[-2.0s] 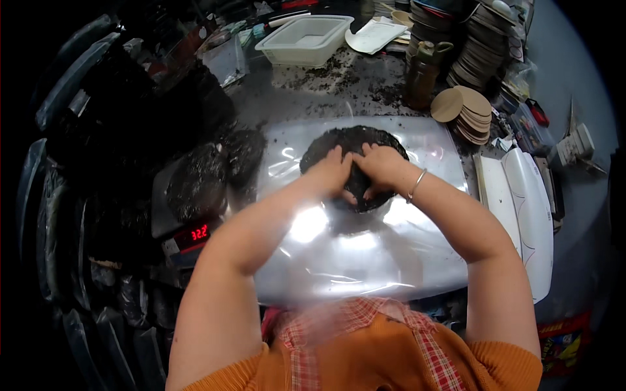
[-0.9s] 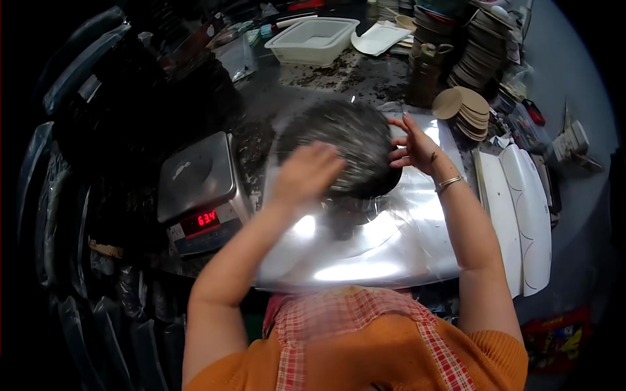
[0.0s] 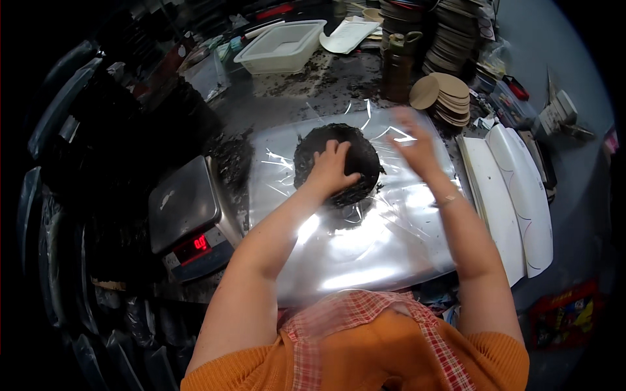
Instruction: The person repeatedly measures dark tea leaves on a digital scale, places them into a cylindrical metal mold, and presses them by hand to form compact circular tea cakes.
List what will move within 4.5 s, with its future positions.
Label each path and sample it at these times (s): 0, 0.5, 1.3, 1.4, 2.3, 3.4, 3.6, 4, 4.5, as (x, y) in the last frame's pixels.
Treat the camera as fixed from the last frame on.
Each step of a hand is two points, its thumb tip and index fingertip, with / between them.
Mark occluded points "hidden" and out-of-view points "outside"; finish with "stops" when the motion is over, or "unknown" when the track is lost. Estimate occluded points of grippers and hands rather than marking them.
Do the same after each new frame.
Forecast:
cylindrical metal ring mold: (344, 208) (344, 208) (344, 208) (344, 208) (344, 208) (344, 208) (344, 208) (344, 208) (350, 185)
dark round leaf cake: (337, 164) (340, 175) (347, 174) (345, 177) (361, 173) (350, 183) stops
clear plastic wrapping sheet: (340, 172) (349, 180) (349, 172) (347, 184) (359, 177) (338, 178) (335, 178) (338, 182) (351, 186)
round colorful label sticker: hidden hidden hidden hidden hidden (535, 241) (535, 243) (577, 257) (353, 180)
left hand: (355, 178)/(351, 142) (357, 198)/(354, 170) (346, 202)/(336, 182) (348, 202)/(336, 197) (344, 179)/(353, 166) unknown
right hand: (385, 142)/(399, 109) (397, 204)/(406, 168) (359, 203)/(366, 202) (362, 202)/(365, 201) (346, 192)/(352, 184) (520, 254)/(525, 248) (521, 253)/(525, 248) (579, 285)/(576, 284) (372, 212)/(362, 194)

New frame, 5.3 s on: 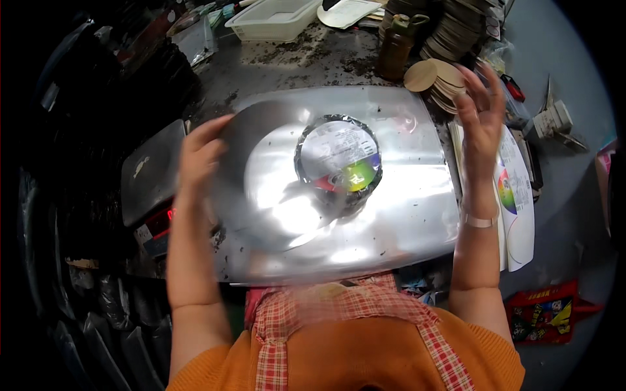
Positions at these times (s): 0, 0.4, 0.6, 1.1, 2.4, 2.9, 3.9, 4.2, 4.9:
cylindrical metal ring mold: (269, 171) (253, 208) (264, 198) (345, 241) (321, 183) stops
brown cardboard disc: (421, 75) (421, 75) (421, 75) (421, 75) (321, 148) (296, 149) (296, 149) (296, 149) (310, 163)
dark round leaf cake: hidden hidden hidden hidden hidden (154, 167) (132, 165) (152, 166) (159, 160)
dark round leaf cake: hidden hidden hidden hidden hidden (78, 224) (78, 224) (78, 224) (106, 165)
torn dark leaf piece: hidden hidden hidden hidden hidden (218, 120) (158, 125) (202, 125) (209, 125)
left hand: (223, 149)/(240, 118) (361, 285)/(377, 273) (367, 281)/(375, 265) (315, 162)/(318, 171) (77, 227)/(65, 216) (170, 205)/(156, 174) (147, 187)/(114, 158) (165, 193)/(157, 172) (81, 188)/(87, 182)
right hand: (380, 149)/(373, 129) (447, 119)/(395, 87) (302, 223)/(296, 214) (373, 275)/(371, 254) (369, 151)/(358, 135) (227, 140)/(221, 131) (164, 109)/(166, 112) (215, 128)/(208, 103) (326, 190)/(320, 167)

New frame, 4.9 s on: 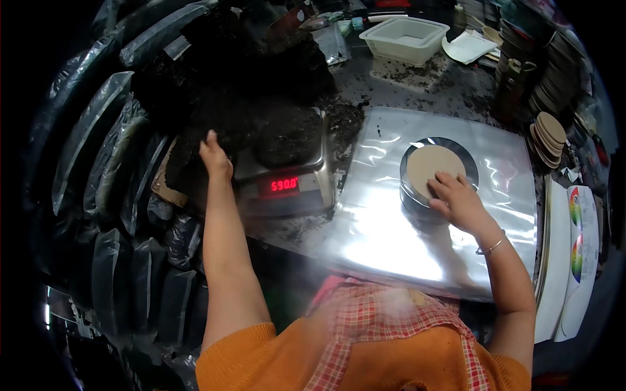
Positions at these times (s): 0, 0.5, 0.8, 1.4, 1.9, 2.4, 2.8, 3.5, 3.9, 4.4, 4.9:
clear plastic wrapping sheet: (437, 186) (437, 186) (437, 186) (437, 186) (437, 186) (437, 186) (443, 179) (435, 169) (434, 172) (442, 173) (443, 180)
dark round leaf cake: (287, 138) (287, 138) (287, 138) (284, 136) (434, 186) (434, 172) (438, 172) (429, 173) (439, 179) (440, 177) (442, 182)
dark round leaf cake: (240, 122) (444, 170) (437, 172) (439, 175) hidden hidden hidden hidden hidden hidden hidden
left hand: (210, 130)/(216, 129) (425, 211)/(441, 189) (425, 205)/(431, 160) (302, 175)/(297, 139) (399, 163)/(392, 140) (433, 188)/(435, 179) (427, 190)/(447, 170) (432, 188)/(447, 175) (391, 220)/(400, 206) (427, 191)/(434, 174) (433, 168)/(437, 165)
right hand: (435, 204)/(436, 183) (456, 181)/(453, 144) (443, 203)/(442, 165) (441, 205)/(441, 183) (485, 162)/(473, 148) (455, 173)/(461, 149) (504, 191)/(513, 174) (445, 182)/(448, 173) (448, 201)/(454, 205) (434, 189)/(440, 170) (437, 186)/(441, 175)

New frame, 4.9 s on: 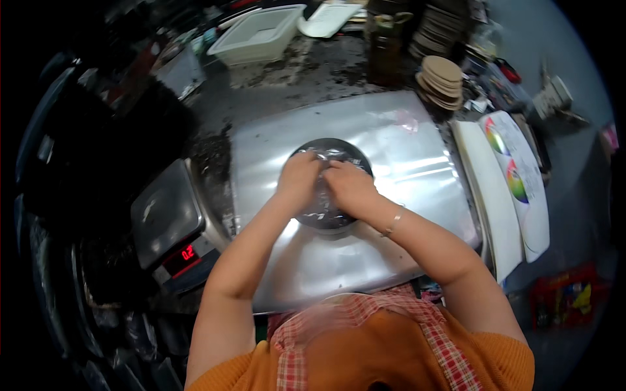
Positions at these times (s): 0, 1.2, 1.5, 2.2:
round colorful label sticker: (522, 180) (522, 175) (578, 181) (324, 188)
left hand: (313, 175)/(317, 169) (324, 189)/(320, 171) (323, 193)/(319, 174) (293, 172)/(289, 158)
right hand: (326, 191)/(326, 177) (515, 183)/(515, 183) (582, 192)/(581, 190) (308, 200)/(301, 168)

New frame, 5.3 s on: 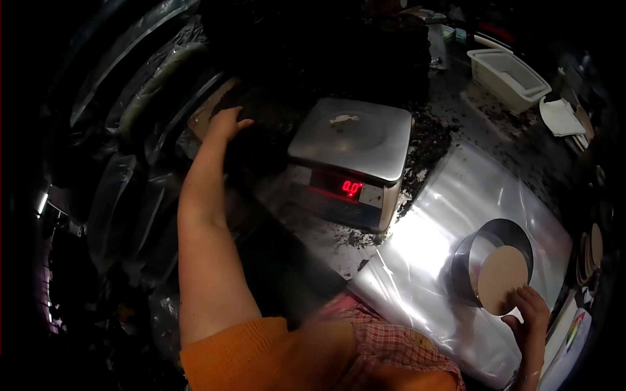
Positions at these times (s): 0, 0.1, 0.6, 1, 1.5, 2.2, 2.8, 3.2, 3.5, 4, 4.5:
torn dark leaf piece: (426, 142) (426, 142) (436, 141) (433, 139) (376, 124) (350, 81) (362, 81) (376, 88) (415, 85) (466, 79) (464, 150)
dark round leaf cake: hidden hidden (309, 78) (372, 135) stops
dark round leaf cake: hidden hidden hidden hidden (259, 89) (253, 120) (253, 120) (253, 120) (258, 116) (351, 97) (372, 124)
left hand: (253, 122)/(240, 106) (251, 124)/(241, 109) (286, 125)/(293, 95) (340, 175)/(337, 128) (250, 103)/(258, 90) (322, 78)/(296, 50) (335, 79)/(309, 51) (322, 89)/(294, 59) (265, 124)/(261, 113) (347, 134)/(350, 119) (367, 142)/(365, 134)
right hand: (532, 311)/(537, 298) (519, 290)/(527, 277) (443, 158)/(445, 142) (445, 147)/(446, 143) (404, 135)/(395, 119) (383, 102)/(387, 103) (396, 104)/(398, 102) (404, 105)/(408, 105) (440, 102)/(439, 104) (470, 108)/(477, 95) (509, 188)/(509, 173)

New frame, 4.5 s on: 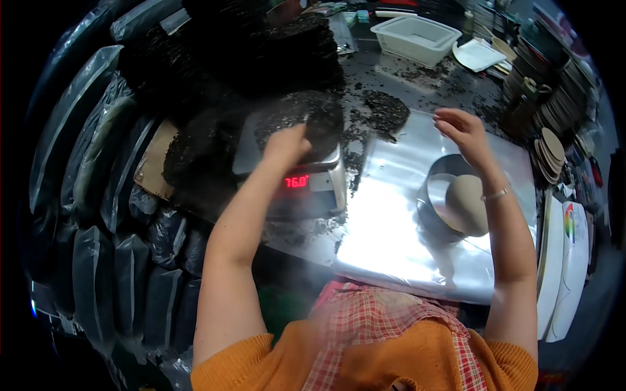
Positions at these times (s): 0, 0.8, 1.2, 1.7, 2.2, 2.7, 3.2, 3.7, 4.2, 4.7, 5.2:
clear plastic wrapping sheet: (450, 200) (450, 200) (450, 200) (450, 200) (450, 200) (450, 200) (455, 188) (433, 184) (444, 185) (453, 194) (431, 198)
dark round leaf cake: (301, 132) (301, 132) (301, 132) (368, 67) (449, 181) (449, 178) (442, 179) (448, 180) (457, 196) (459, 197) (447, 195)
dark round leaf cake: (298, 117) (456, 185) (453, 187) (462, 194) hidden hidden hidden hidden hidden hidden hidden
left hand: (299, 136)/(295, 130) (439, 207)/(448, 171) (420, 159)/(420, 118) (344, 77)/(332, 51) (451, 185)/(459, 173) (453, 203)/(471, 168) (447, 206)/(456, 188) (439, 218)/(443, 176) (429, 194)/(428, 181) (452, 173)/(457, 171) (443, 201)/(454, 183)
right hand: (441, 124)/(436, 113) (454, 207)/(455, 176) (450, 202)/(449, 189) (519, 157)/(507, 147) (471, 184)/(476, 157) (491, 200)/(499, 178) (464, 195)/(471, 184) (457, 208)/(459, 202) (447, 212)/(458, 188) (471, 196)/(485, 180) (518, 203)/(522, 191)

